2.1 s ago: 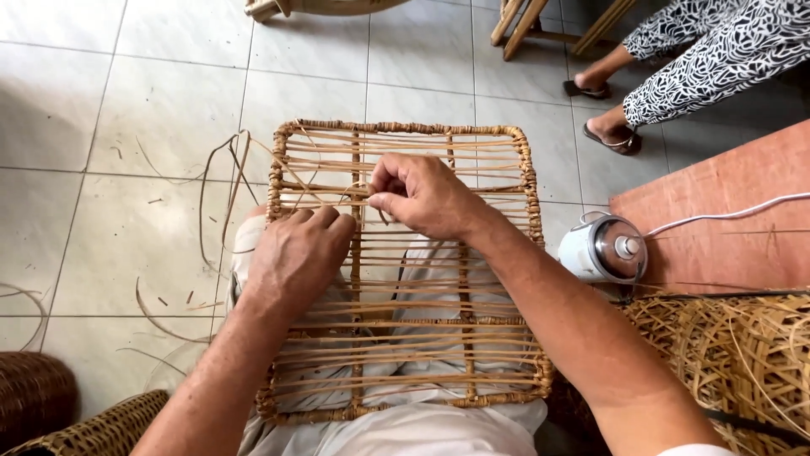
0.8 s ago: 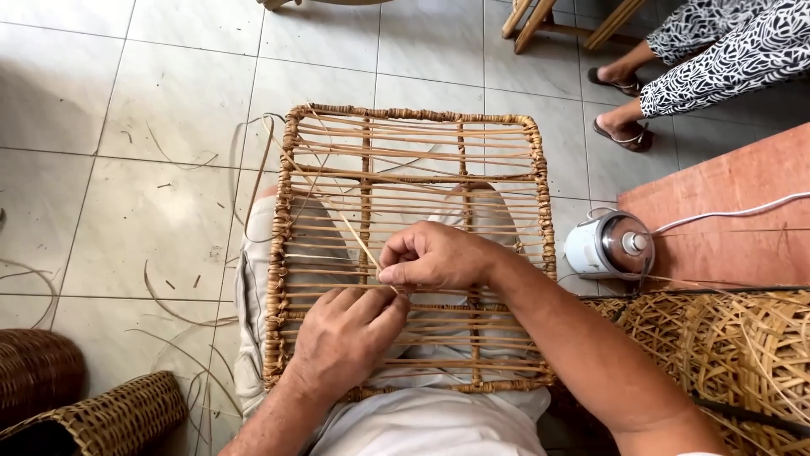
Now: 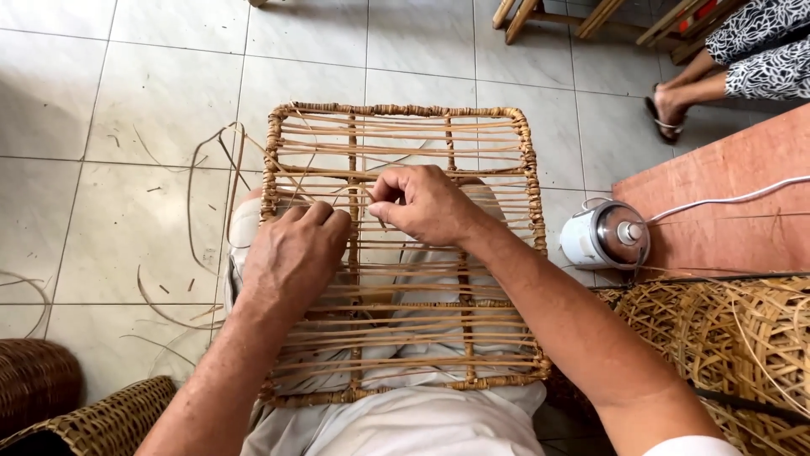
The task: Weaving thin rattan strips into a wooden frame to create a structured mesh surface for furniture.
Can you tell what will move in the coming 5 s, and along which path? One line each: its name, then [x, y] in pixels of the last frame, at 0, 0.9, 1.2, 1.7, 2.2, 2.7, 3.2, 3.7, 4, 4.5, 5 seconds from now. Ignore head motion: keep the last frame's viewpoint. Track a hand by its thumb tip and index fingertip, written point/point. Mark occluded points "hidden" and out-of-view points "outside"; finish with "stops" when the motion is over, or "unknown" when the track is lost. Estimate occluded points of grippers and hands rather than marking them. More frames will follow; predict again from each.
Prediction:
thin rattan strip: [332, 193] [342, 249] [342, 251] [349, 262] [353, 259] [351, 259] [353, 260] [352, 260] [349, 261] [354, 264] [356, 264]
left hand: [340, 233]/[331, 234] [390, 329]/[387, 315] [399, 346]/[401, 324] [358, 316]/[349, 307] [336, 307]/[327, 298] [337, 308]/[328, 299] [316, 257]/[314, 218] [312, 232]/[319, 210] [316, 232]/[316, 217] [313, 229]/[320, 203] [317, 234]/[322, 211]
right hand: [379, 213]/[377, 213] [401, 268]/[408, 278] [376, 302]/[377, 307] [406, 336]/[411, 338] [415, 327]/[412, 331] [414, 335]/[411, 340] [412, 340]/[411, 341] stops

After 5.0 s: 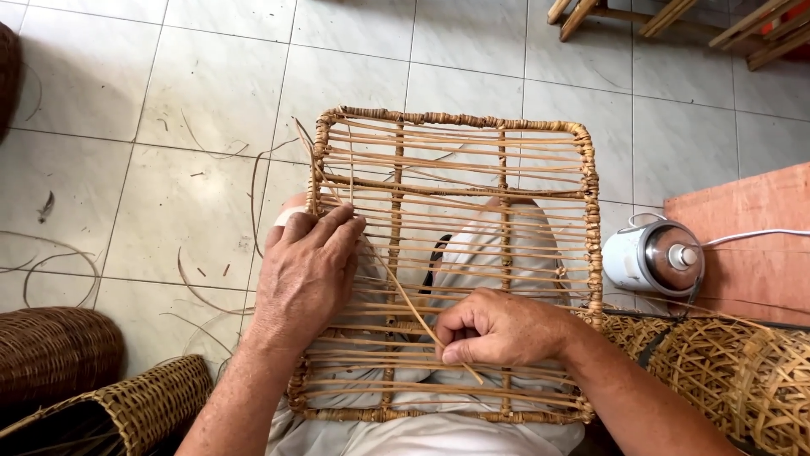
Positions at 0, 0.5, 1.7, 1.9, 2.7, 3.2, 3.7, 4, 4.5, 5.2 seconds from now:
thin rattan strip: [392, 276] [389, 276] [395, 270] [398, 277] [399, 282] [399, 285] [398, 287] [403, 291] [384, 239] [391, 237]
left hand: [355, 243]/[361, 219] [361, 234]/[349, 232] [319, 289]/[310, 277] [357, 318]/[350, 305] [351, 279]/[351, 271] [354, 322]/[354, 270] [352, 311]/[357, 277] [347, 295]/[359, 275] [368, 271]/[361, 272] [385, 323]/[390, 289]
right hand: [441, 363]/[451, 367] [442, 363]/[449, 369] [462, 355]/[454, 358] [468, 353]/[457, 357] [462, 363]/[472, 369] [467, 370]/[463, 372] [461, 374]/[474, 377] [466, 373]/[475, 381] [427, 265]/[427, 267] [424, 252]/[422, 253]

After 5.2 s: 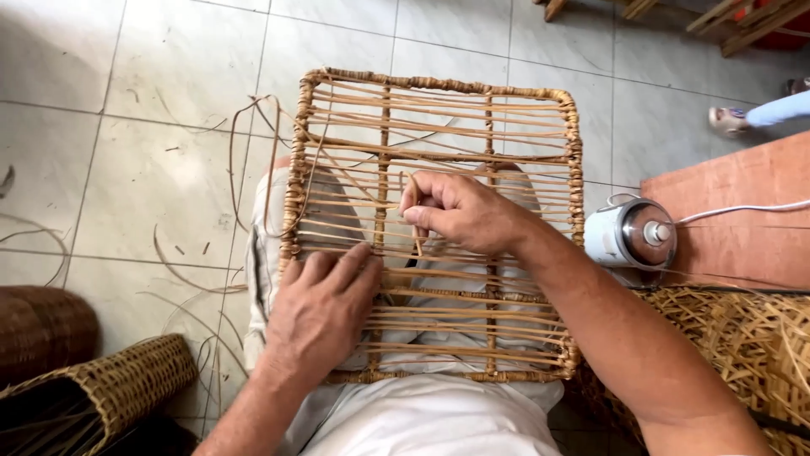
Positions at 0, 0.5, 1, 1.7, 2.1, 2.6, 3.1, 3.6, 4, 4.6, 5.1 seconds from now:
thin rattan strip: [377, 204] [379, 201] [379, 199] [379, 202] [384, 199] [382, 199] [381, 198] [383, 200] [390, 248] [379, 247] [375, 242]
left hand: [372, 290]/[376, 256] [372, 278]/[375, 250] [361, 269]/[370, 252] [369, 261]/[372, 249] [387, 297]/[389, 249] [378, 251]/[373, 255] [382, 256]/[375, 254] [422, 284]/[419, 279] [461, 413]/[464, 397] [384, 338]/[383, 322] [343, 285]/[343, 268]
right hand: [411, 219]/[408, 219] [416, 257]/[408, 246] [413, 240]/[408, 233] [415, 244]/[414, 243] [426, 238]/[420, 235] [420, 226]/[417, 230] [416, 231]/[412, 232] [421, 238]/[409, 222] [444, 324]/[436, 320] [437, 370]/[431, 371] [423, 276]/[412, 275]

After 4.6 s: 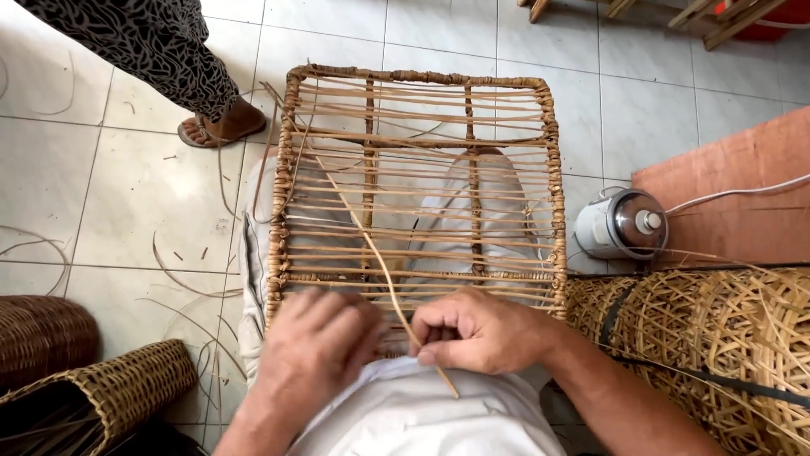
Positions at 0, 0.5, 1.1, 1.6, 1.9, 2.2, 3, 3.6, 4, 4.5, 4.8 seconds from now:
thin rattan strip: [371, 242] [366, 236] [359, 230] [367, 241] [368, 241] [362, 226] [362, 221] [364, 227] [391, 235] [384, 242] [384, 241]
left hand: [376, 330]/[375, 314] [337, 280]/[337, 264] [328, 256]/[332, 246] [331, 253]/[341, 237] [329, 249]/[337, 237] [350, 251]/[345, 249] [363, 251]/[363, 241] [391, 278]/[397, 274] [403, 374]/[400, 365] [399, 361]/[401, 340] [335, 287]/[343, 264]
right hand: [428, 361]/[424, 362] [413, 269]/[403, 268] [398, 275]/[401, 273] [430, 333]/[431, 337] [428, 328]/[427, 331] [406, 230]/[401, 227] [400, 234]/[395, 232] [393, 244]/[386, 239] [427, 269]/[431, 273] [417, 333]/[408, 333] [421, 335]/[417, 333]

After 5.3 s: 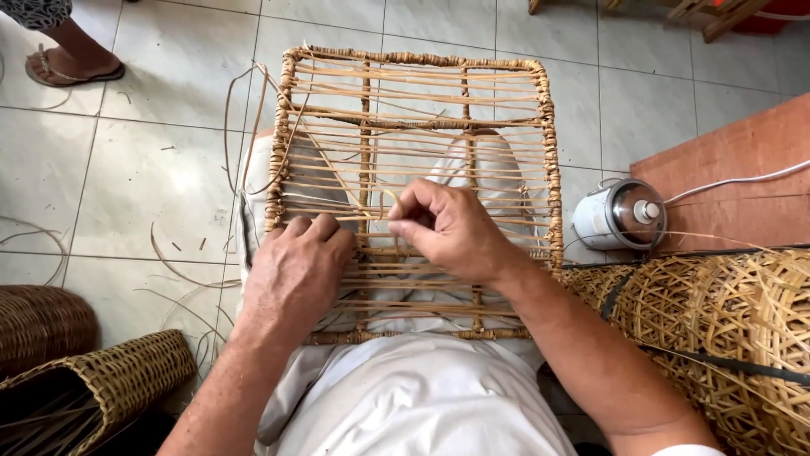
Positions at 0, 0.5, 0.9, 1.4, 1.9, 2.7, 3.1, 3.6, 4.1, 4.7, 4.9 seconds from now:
thin rattan strip: [363, 210] [355, 208] [357, 209] [361, 221] [361, 221] [367, 233] [368, 237] [373, 234] [368, 229] [368, 235] [386, 239]
left hand: [344, 251]/[338, 252] [342, 258]/[345, 245] [357, 271]/[363, 263] [375, 332]/[379, 325] [360, 267]/[350, 259] [388, 404]/[392, 396] [359, 341]/[369, 312] [335, 296]/[351, 260] [363, 280]/[351, 280] [399, 313]/[394, 298] [406, 375]/[395, 374]
right hand: [396, 228]/[396, 227] [380, 209]/[379, 204] [372, 234]/[369, 227] [415, 266]/[408, 260] [401, 258]/[396, 254] [393, 333]/[405, 337] [421, 341]/[408, 338] [425, 274]/[415, 270] [394, 238]/[395, 234] [396, 269]/[392, 261] [421, 292]/[431, 298]

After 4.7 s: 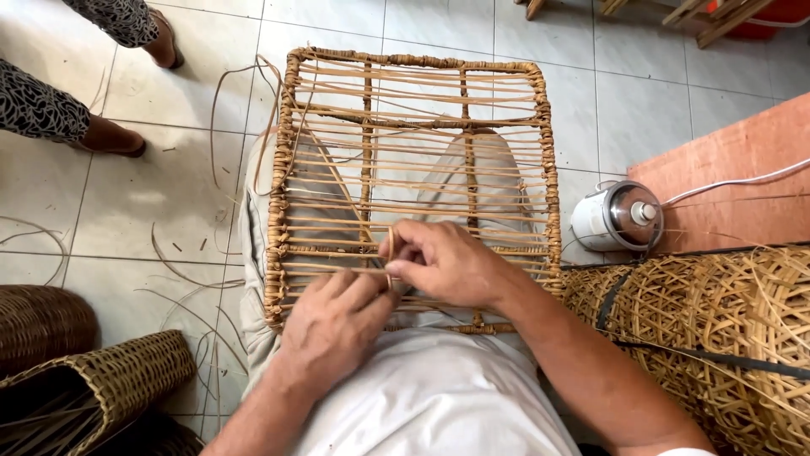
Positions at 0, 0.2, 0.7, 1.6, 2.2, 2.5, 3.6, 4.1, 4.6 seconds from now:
thin rattan strip: [370, 234] [388, 238] [373, 241] [371, 237] [372, 237] [371, 239] [363, 235] [360, 232] [361, 272]
left hand: [401, 311]/[396, 297] [408, 371]/[398, 370] [379, 340]/[381, 325] [355, 297]/[360, 272] [366, 294]/[361, 282] [369, 299]/[366, 283] [370, 350]/[366, 347] [372, 312]/[352, 305] [343, 348]/[349, 336]
right hand: [398, 268]/[393, 261] [422, 290]/[433, 296] [421, 339]/[412, 338] [395, 257]/[397, 250] [393, 281]/[395, 277] [393, 263]/[397, 258] [412, 301]/[402, 287] [379, 284]/[382, 289] [375, 290]/[374, 289]

